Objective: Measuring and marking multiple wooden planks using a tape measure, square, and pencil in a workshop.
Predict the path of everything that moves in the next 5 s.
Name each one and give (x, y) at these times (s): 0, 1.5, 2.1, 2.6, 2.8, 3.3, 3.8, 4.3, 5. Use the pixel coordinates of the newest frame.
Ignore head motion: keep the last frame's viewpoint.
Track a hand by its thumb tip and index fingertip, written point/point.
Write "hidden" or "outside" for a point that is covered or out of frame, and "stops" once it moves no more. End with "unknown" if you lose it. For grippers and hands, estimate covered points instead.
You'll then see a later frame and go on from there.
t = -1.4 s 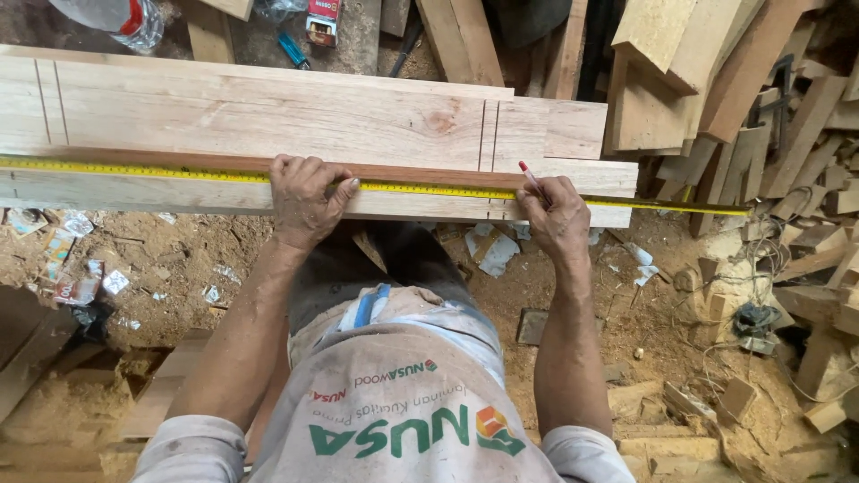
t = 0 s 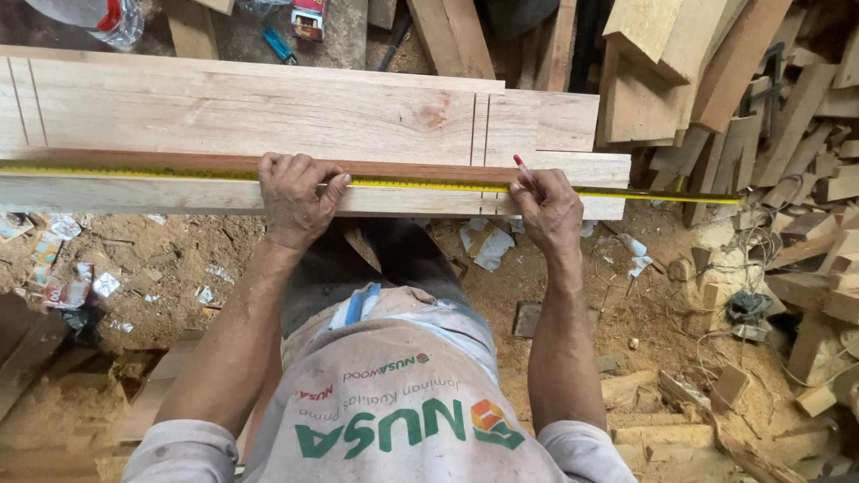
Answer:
yellow measuring tape strip: (383, 184) (389, 187) (395, 183) stops
left hand: (351, 176)/(337, 175) (369, 180)/(354, 178) stops

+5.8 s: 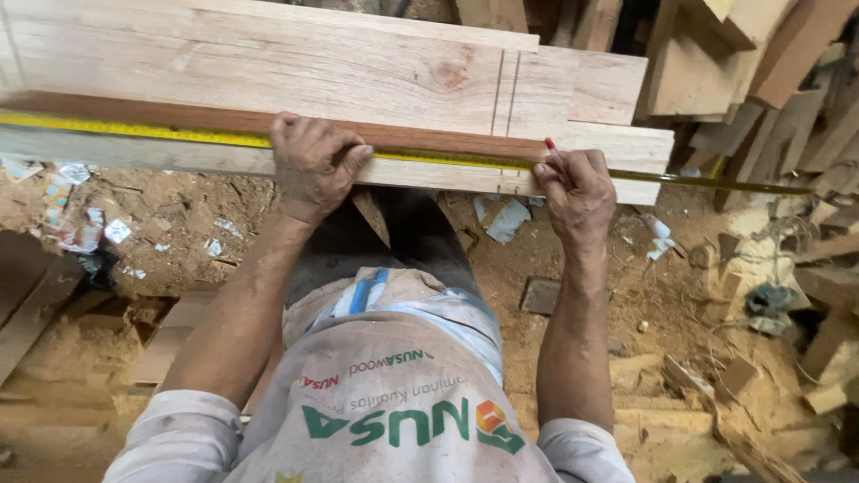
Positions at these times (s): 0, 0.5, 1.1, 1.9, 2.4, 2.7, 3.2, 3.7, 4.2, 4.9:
yellow measuring tape strip: (407, 154) (401, 157) (397, 155) (391, 156) (388, 156) (386, 155) stops
red-capped marking pen: (556, 156) (560, 157) (565, 157) (431, 195) (423, 197) stops
left hand: (375, 148)/(359, 144) (341, 146)/(327, 138) (368, 149)/(358, 144) (364, 146)/(353, 144) stops
right hand: (541, 166)/(551, 160) (542, 168)/(552, 159) (543, 165)/(566, 149) (398, 175)/(406, 167) (392, 175)/(400, 171) stops

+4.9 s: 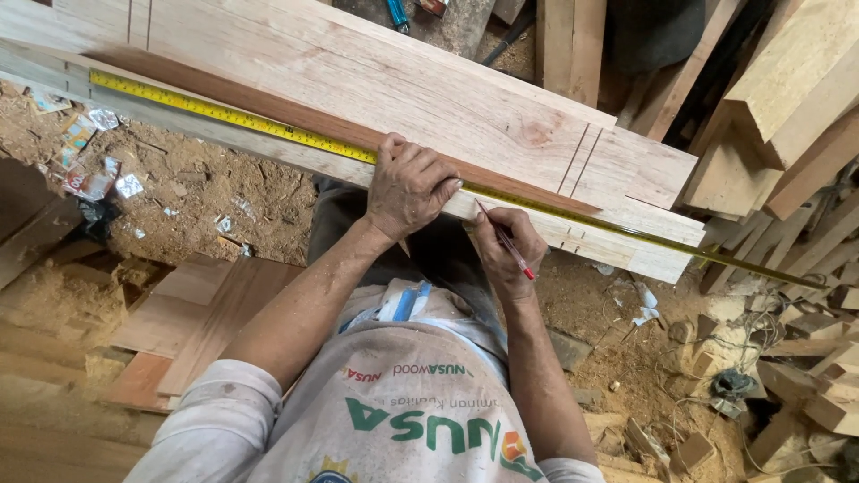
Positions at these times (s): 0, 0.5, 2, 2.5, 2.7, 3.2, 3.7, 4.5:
yellow measuring tape strip: (464, 186) (464, 185) (387, 134) stops
red-capped marking pen: (506, 240) (506, 239) (467, 234) (431, 248) (387, 235) (431, 242) (624, 355) (633, 349)
metal try square: hidden hidden hidden hidden hidden (425, 163) (650, 299) (654, 299)
pale wooden plank with paired cut lines: (338, 165) (338, 165) (338, 165) (338, 165) (338, 165) (338, 165) (345, 170) (391, 148)
right hand: (483, 213)/(491, 214) (483, 211)/(491, 213) (460, 222)/(469, 217) (423, 234)/(432, 236) (382, 221)/(376, 231) (391, 238)/(403, 223) (597, 323)/(589, 335) (612, 321)/(614, 329)

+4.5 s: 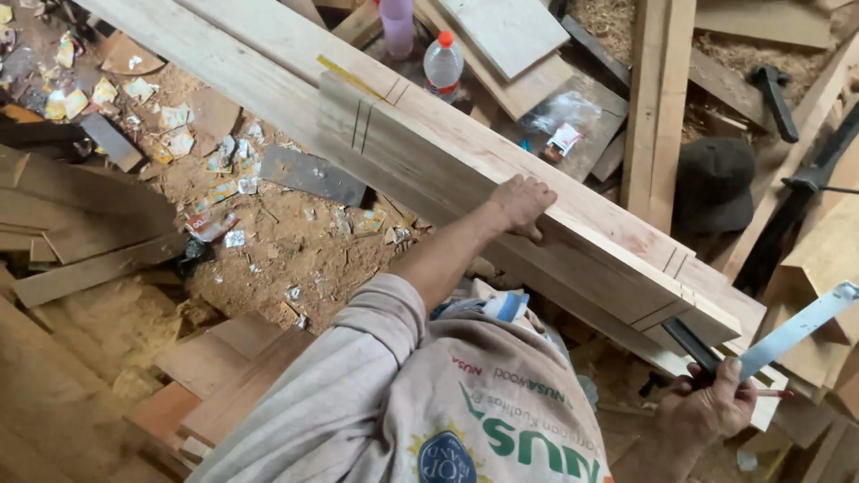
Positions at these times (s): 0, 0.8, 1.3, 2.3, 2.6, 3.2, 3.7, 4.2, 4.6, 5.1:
red-capped marking pen: (762, 393) (715, 349) (613, 332) (592, 297) (592, 297) (593, 296) (594, 299) (633, 308) (630, 301) (622, 300)
metal try square: (778, 339) (726, 293) (606, 282) (599, 240) (601, 240) (601, 238) (602, 238) (609, 233) stops
pale wooden plank with paired cut lines: (517, 221) (485, 223) (503, 219) (504, 209) stops
left hand: (541, 240)/(546, 202) (514, 243)/(532, 218) (558, 267)/(553, 228) (568, 286)/(594, 261) stops
right hand: (738, 361)/(738, 375) (678, 335)/(687, 340) (587, 323)/(591, 321) (567, 288)/(571, 289) (566, 289)/(569, 290) (567, 289)/(569, 290) (568, 290)/(569, 291) (618, 295)/(603, 296) (623, 278)/(621, 275) (617, 281)/(621, 277)

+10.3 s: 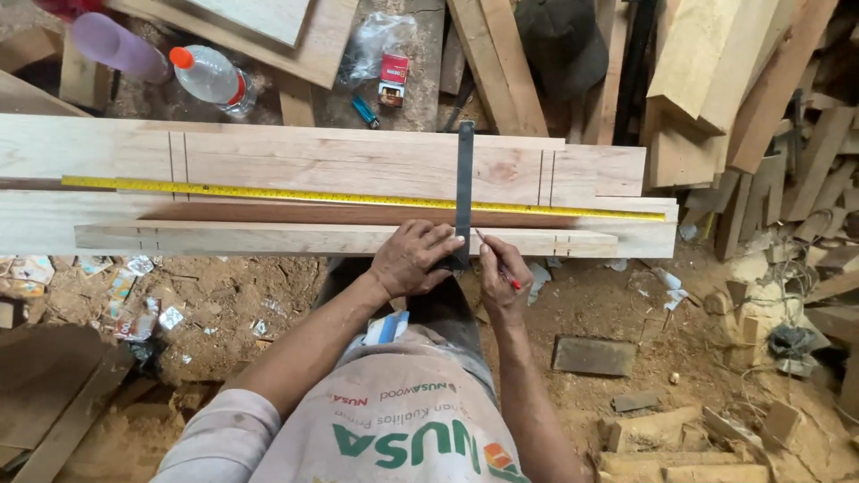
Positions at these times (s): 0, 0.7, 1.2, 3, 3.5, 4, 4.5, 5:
red-capped marking pen: (499, 262) (527, 295) (489, 367) hidden hidden (782, 394) outside outside
metal try square: (463, 201) (462, 211) (438, 158) hidden hidden hidden hidden hidden
left hand: (450, 274)/(465, 242) (446, 272)/(452, 250) (387, 209)/(398, 195) (679, 328)/(684, 319) (816, 295)/(811, 294) unknown
right hand: (487, 243)/(486, 234) (505, 273)/(493, 282) (480, 354)/(466, 362) unknown

